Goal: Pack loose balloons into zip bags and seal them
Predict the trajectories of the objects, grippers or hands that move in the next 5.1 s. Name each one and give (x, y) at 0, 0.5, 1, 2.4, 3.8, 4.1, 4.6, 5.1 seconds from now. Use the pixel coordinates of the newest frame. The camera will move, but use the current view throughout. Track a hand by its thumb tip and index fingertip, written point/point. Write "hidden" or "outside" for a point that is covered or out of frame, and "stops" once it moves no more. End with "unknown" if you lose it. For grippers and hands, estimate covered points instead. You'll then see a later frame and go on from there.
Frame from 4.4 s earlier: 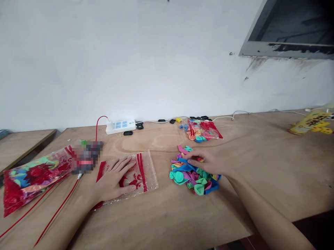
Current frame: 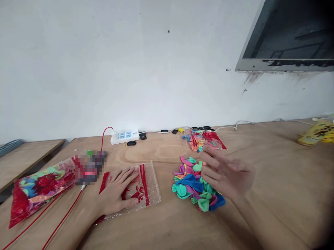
blue balloon: hidden hidden hidden hidden (172, 169) (150, 181) (121, 189) (130, 194)
right hand: (230, 166)/(212, 152) (213, 151)/(208, 160) (203, 156)/(199, 164) (207, 163)/(206, 164) (176, 164)/(174, 169) (157, 181)/(152, 179) (147, 190)/(133, 178) (183, 160)/(180, 156)

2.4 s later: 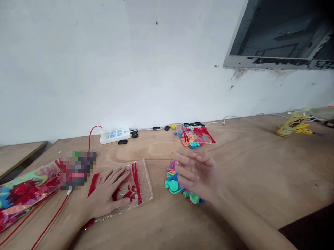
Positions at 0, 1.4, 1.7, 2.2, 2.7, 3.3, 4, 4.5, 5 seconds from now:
clear zip bag with red print: (124, 185) (125, 187) (123, 187) (125, 189) (128, 191) stops
blue balloon: hidden (162, 166) (139, 180) (106, 191) (117, 197) stops
pink balloon: hidden hidden hidden hidden (174, 157) (176, 157) (176, 156) (180, 150) (158, 170)
left hand: (128, 198)/(131, 172) (129, 186)/(132, 181) (128, 186)/(132, 180) (135, 202)/(132, 169) (136, 209)/(135, 172) (135, 207)/(135, 174) (134, 205)/(135, 173) (127, 207)/(130, 170) (132, 193)/(134, 174)
right hand: (196, 158)/(195, 159) (167, 161)/(166, 165) (149, 178)/(143, 177) (138, 188)/(123, 177) (175, 155)/(172, 152) (180, 156)/(181, 158) (182, 164)/(179, 159) (182, 152)/(183, 151) (166, 176)/(159, 171)

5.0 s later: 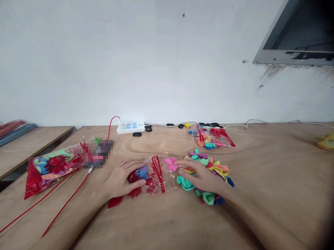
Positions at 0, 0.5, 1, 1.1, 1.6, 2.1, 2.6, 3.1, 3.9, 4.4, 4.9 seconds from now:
pink balloon: (171, 164) (139, 172) (140, 175) stops
teal balloon: (186, 183) (186, 183) (186, 183) (186, 183) (185, 181) (173, 163) stops
teal balloon: hidden hidden hidden hidden hidden (187, 186) (189, 153) (182, 163) (171, 160) (181, 162) (181, 162)
left hand: (144, 181)/(147, 164) (144, 184)/(146, 161) (144, 193)/(147, 163) stops
right hand: (180, 170)/(172, 165) (157, 182)/(143, 175) (186, 166)/(179, 162) (188, 176)/(182, 170) (186, 178)/(186, 181) (185, 181)/(181, 174) (191, 157)/(190, 157) (183, 168)/(177, 163) (177, 164)/(175, 164) (192, 173)/(181, 159) (183, 166)/(184, 164)

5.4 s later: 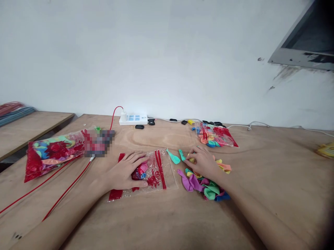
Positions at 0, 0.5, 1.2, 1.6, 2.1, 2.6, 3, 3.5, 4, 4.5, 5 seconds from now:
teal balloon: (175, 158) (175, 160) (174, 157) (171, 158) (151, 162) (145, 163) stops
teal balloon: (183, 156) (173, 156) (173, 155) (171, 156) (153, 161) (148, 161) (148, 161) (148, 161) (148, 161) (148, 161) hidden
teal balloon: hidden hidden hidden hidden hidden hidden (200, 149) (203, 146) (182, 151) stops
teal balloon: hidden hidden hidden hidden hidden hidden hidden hidden (206, 157) (199, 147) (186, 147)
right hand: (185, 159)/(187, 161) (177, 165)/(178, 165) (180, 166)/(173, 166) (173, 161)/(168, 162) (148, 191)/(141, 187) (176, 178)/(162, 178) (199, 157)/(195, 154) (208, 142)/(204, 143) (199, 155)/(200, 155) (201, 142)/(202, 142) (192, 158)/(189, 158)

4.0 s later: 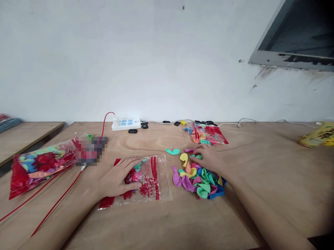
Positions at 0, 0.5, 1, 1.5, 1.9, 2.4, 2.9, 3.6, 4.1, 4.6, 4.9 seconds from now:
teal balloon: (174, 151) (174, 151) (174, 151) (174, 151) (174, 151) (174, 151) (174, 153) (175, 150) (159, 172) (137, 179) (137, 173)
teal balloon: (198, 157) (190, 147) (178, 148) (178, 148) (178, 148) (178, 148) (178, 149) (178, 147) (159, 168) (139, 177) (141, 166)
right hand: (191, 156)/(193, 155) (191, 143)/(193, 143) (184, 159)/(182, 159) (182, 159)/(182, 162) (184, 161)/(187, 165) (183, 156)/(180, 154) (182, 158)/(177, 155) (182, 151)/(178, 147) (166, 179)/(158, 173) (139, 186)/(133, 185) (151, 184)/(139, 186)

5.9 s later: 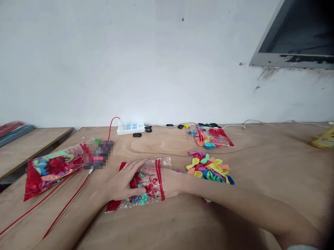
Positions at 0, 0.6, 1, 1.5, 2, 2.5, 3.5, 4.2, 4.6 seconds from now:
light green balloons: hidden (211, 179) (209, 186) (197, 165) (187, 162) (177, 171) (162, 166) (145, 175) (145, 175)
right hand: (149, 195)/(142, 192) (203, 171)/(205, 172) (209, 187)/(210, 189) (201, 159)/(203, 160) (190, 158)/(194, 162) (179, 172)/(174, 171) (166, 173)/(164, 175) (187, 168)/(177, 169) (188, 179)/(188, 180)

